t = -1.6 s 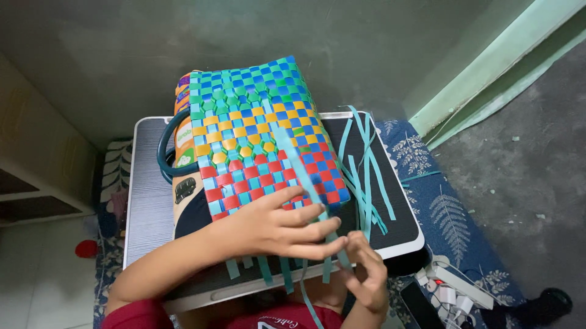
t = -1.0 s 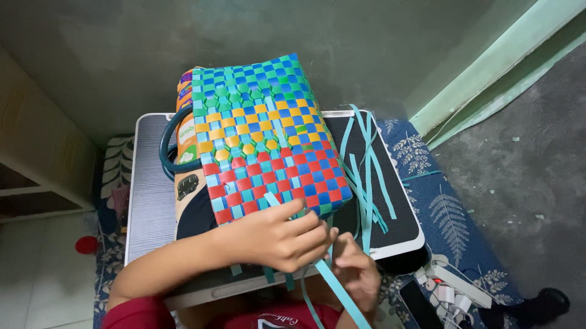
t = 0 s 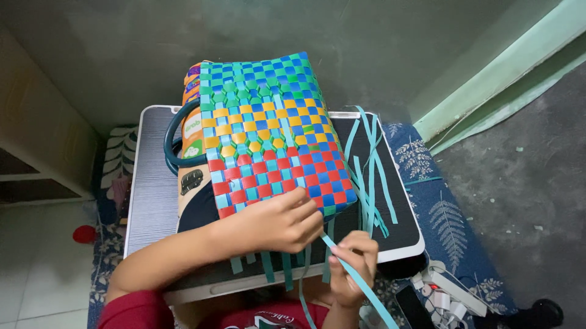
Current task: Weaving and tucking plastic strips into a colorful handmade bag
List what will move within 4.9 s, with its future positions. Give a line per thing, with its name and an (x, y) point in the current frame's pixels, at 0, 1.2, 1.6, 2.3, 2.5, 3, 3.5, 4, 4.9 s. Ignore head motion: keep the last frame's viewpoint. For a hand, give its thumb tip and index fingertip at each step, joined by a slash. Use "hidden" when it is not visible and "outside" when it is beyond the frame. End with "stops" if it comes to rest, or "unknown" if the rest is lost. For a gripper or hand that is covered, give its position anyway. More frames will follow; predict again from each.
light blue plastic strip: (355, 276) (378, 266) (385, 237) (325, 224) (315, 243) (337, 226) (345, 257) (357, 256) (344, 273)
left hand: (324, 222)/(308, 221) (308, 226)/(294, 230) (289, 261)/(274, 249) (318, 206)/(333, 173) (296, 218)/(311, 204) (288, 154)/(285, 152) (307, 199)/(311, 198) (304, 191)/(303, 190) (284, 163)/(285, 137)
right hand: (333, 257)/(333, 247) (356, 254)/(345, 244) (400, 227)/(388, 228) (339, 227)/(322, 255) (324, 242)/(307, 262) (419, 285)/(395, 309) (328, 267)/(338, 232) (345, 251)/(343, 241) (326, 260)/(324, 243)

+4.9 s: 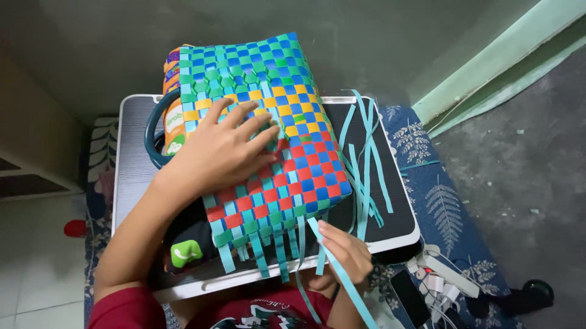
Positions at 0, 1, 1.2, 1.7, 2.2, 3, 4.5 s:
light blue plastic strip: (341, 272) (334, 281) (335, 284) (335, 279) (336, 285) (323, 276) (315, 275)
left hand: (277, 158)/(276, 130) (280, 179)/(302, 154) (279, 179)/(301, 154) (280, 180)/(302, 155) (281, 181)/(303, 155) (282, 180)/(303, 153) (284, 176)/(302, 151)
right hand: (321, 259)/(320, 240) (319, 246)/(315, 233) (315, 221)/(314, 227) (314, 223)/(313, 221) (311, 220)/(323, 204) (320, 205)/(334, 205) (320, 205)/(314, 201)

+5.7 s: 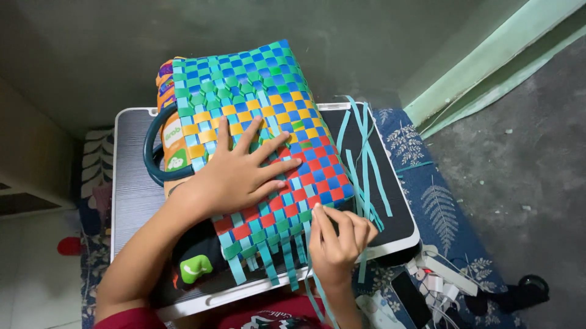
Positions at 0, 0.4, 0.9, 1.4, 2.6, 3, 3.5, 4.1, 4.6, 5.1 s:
light blue plastic strip: (319, 285) (312, 273) (319, 263) (314, 272) (315, 269) (311, 269) (311, 266) (311, 273) (313, 266) (317, 260)
right hand: (316, 208)/(315, 205) (308, 197)/(312, 193) (308, 182)/(321, 174) (319, 199)/(315, 192) (311, 198)/(307, 191) (309, 192)/(315, 184) (313, 197)/(310, 202) (304, 193)/(305, 195) (314, 193)/(310, 192) (311, 183)/(309, 163)

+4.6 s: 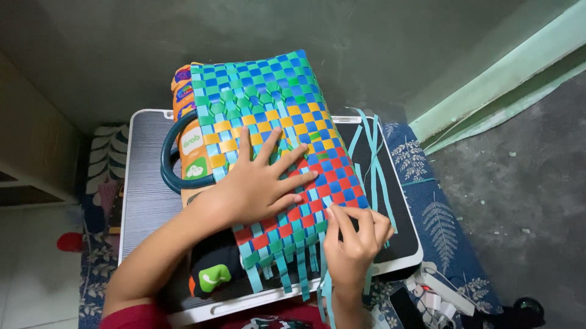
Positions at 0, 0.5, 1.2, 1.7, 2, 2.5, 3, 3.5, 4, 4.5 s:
light blue plastic strip: (327, 279) (332, 273) (334, 269) (333, 261) (333, 257) (335, 264) (337, 267) (337, 270) stops
left hand: (302, 200)/(317, 173) (300, 200)/(314, 170) (302, 201)/(310, 169) (301, 202)/(309, 169) (301, 201)/(310, 169) (303, 203)/(313, 170) (305, 203)/(312, 162) (303, 202)/(311, 158) (301, 202)/(306, 159) (301, 197)/(301, 160)
right hand: (330, 206)/(327, 205) (329, 196)/(326, 175) (317, 180)/(323, 177) (322, 157)/(326, 155) (317, 183)/(332, 171) (330, 187)/(325, 183) (322, 184)/(318, 173) (319, 186)/(320, 180) (307, 202)/(320, 176) (318, 177)/(320, 177)

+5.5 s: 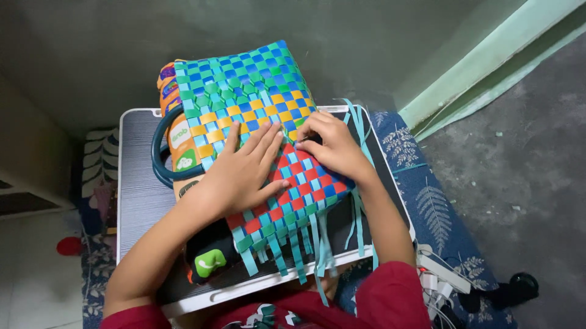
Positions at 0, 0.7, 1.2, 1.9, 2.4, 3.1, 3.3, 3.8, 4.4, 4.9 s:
light blue plastic strip: (323, 224) (324, 226) (322, 222) (318, 216) (317, 216) (320, 217) (320, 217) (320, 218) (321, 221) (304, 164)
right hand: (297, 144)/(300, 140) (298, 133)/(304, 128) (291, 139)/(300, 139) (301, 141)/(295, 140) (304, 147)/(301, 148) (295, 146)/(299, 141) (296, 144)/(304, 143) (298, 139)/(298, 136) (293, 133)/(296, 131) (288, 103)/(296, 104)

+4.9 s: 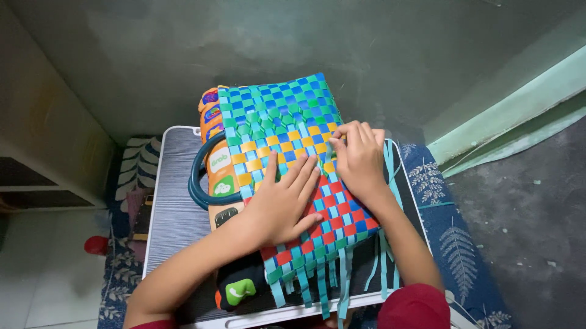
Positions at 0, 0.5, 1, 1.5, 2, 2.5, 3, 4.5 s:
light blue plastic strip: (339, 199) (338, 198) (334, 203) (334, 204) (335, 208) (336, 213) (341, 203) (340, 197)
right hand: (329, 137)/(337, 139) (325, 160)/(332, 143) (332, 162)/(328, 160) (324, 156)/(324, 155) (323, 159)/(326, 164) (327, 170)/(322, 143) (315, 147)/(322, 143) (323, 147)/(321, 138)

